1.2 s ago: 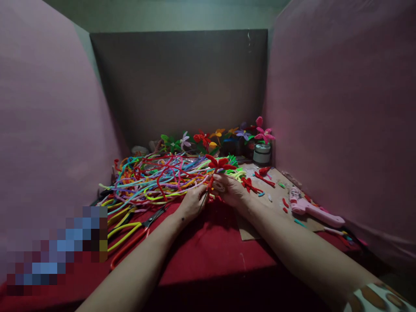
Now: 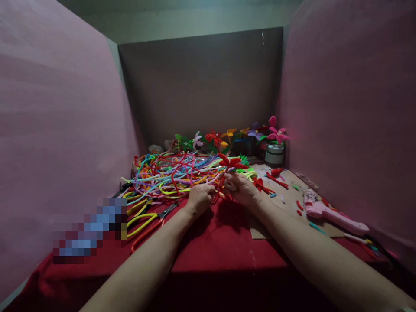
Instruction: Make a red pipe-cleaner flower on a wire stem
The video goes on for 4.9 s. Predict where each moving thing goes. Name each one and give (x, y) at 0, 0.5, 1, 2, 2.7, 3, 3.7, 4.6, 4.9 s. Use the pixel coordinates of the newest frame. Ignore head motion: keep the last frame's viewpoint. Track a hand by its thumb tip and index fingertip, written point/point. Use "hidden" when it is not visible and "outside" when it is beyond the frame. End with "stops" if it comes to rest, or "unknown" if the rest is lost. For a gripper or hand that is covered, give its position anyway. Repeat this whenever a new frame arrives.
left hand: (209, 195)/(210, 201) (211, 194)/(209, 200) (220, 188)/(218, 174) (215, 177)/(214, 184) (219, 180)/(220, 187) (216, 184)/(220, 186) (217, 176)/(219, 182) (218, 184)/(221, 184) (217, 181)/(220, 185)
right hand: (226, 175)/(223, 178) (221, 178)/(219, 177) (221, 174)/(219, 174) (215, 177)/(213, 177) (219, 176)/(216, 176) (219, 175)/(218, 174) (220, 176)/(216, 173) (220, 176)/(220, 175) (219, 177)/(219, 175)

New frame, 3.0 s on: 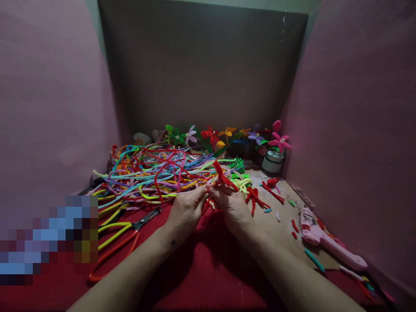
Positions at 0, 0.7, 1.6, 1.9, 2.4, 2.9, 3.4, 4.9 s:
left hand: (208, 197)/(212, 199) (210, 191)/(211, 198) (210, 197)/(214, 198) (210, 194)/(212, 199) (210, 191)/(209, 199) (209, 193)/(212, 200) (212, 199)/(211, 189) (208, 196)/(211, 202)

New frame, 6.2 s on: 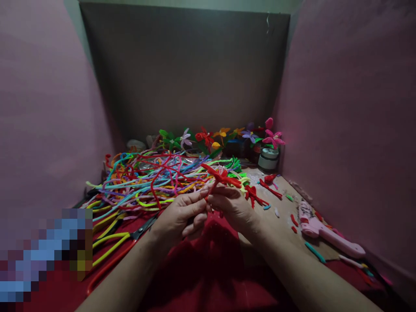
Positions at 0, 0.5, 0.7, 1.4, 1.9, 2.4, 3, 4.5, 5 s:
red pipe-cleaner flower on wire stem: (218, 179) (216, 183) (213, 185) (216, 184) (214, 185) (209, 191) (204, 196) (219, 169) (218, 174)
left hand: (208, 201)/(212, 205) (213, 204)/(215, 198) (214, 206)/(216, 201) (219, 200)/(223, 210) (207, 204)/(212, 207) (194, 176)/(189, 201) (205, 177)/(207, 174) (212, 188)/(210, 196) (209, 195)/(212, 198)

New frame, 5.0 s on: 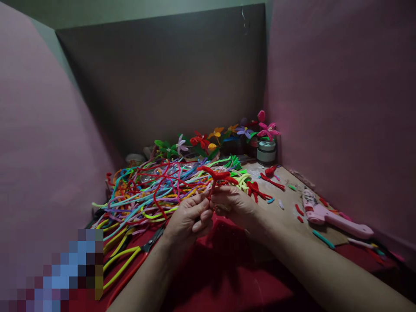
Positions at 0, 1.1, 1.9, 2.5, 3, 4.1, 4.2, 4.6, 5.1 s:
red pipe-cleaner flower on wire stem: (216, 178) (211, 176) (215, 178) (215, 180) (214, 181) (211, 185) (210, 185) (210, 184) (219, 173)
left hand: (209, 199)/(213, 202) (210, 198)/(210, 207) (207, 200)/(212, 209) (207, 204)/(210, 207) (210, 201)/(209, 212) (187, 199)/(198, 213) (195, 198)/(202, 214) (199, 198)/(203, 207) (216, 202)/(211, 192)
right hand: (211, 199)/(208, 194) (210, 198)/(206, 194) (213, 200)/(209, 195) (211, 198)/(209, 195) (212, 199)/(210, 197) (212, 195)/(207, 195) (211, 195)/(206, 195) (210, 196)/(208, 198) (217, 190)/(215, 188)

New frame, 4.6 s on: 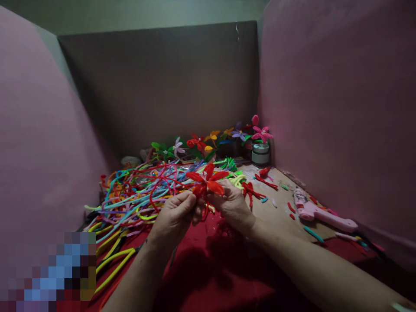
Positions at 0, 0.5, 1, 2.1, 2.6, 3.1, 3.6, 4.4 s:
red pipe-cleaner flower on wire stem: (206, 183) (214, 173) (216, 179) (211, 176) (214, 177) (210, 174) (212, 178) (209, 176)
left hand: (196, 196)/(199, 205) (212, 201)/(207, 192) (209, 200)/(211, 201) (207, 202)/(207, 207) (205, 203)/(209, 204) (205, 197)/(205, 207) (206, 204)/(208, 210) (205, 198)/(206, 206)
right hand: (207, 194)/(204, 197) (213, 188)/(211, 186) (210, 194)/(210, 192) (208, 198)/(201, 196) (206, 196)/(204, 193) (208, 197)/(202, 194) (209, 201)/(205, 196) (207, 197)/(202, 192)

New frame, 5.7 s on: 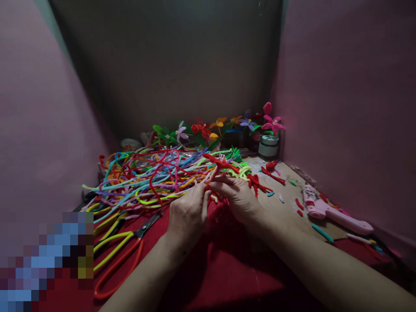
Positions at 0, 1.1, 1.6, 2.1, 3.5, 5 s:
left hand: (210, 194)/(211, 192) (209, 190)/(211, 199) (215, 190)/(213, 198) (209, 187)/(206, 200) (210, 189)/(210, 198) (208, 192)/(209, 186)

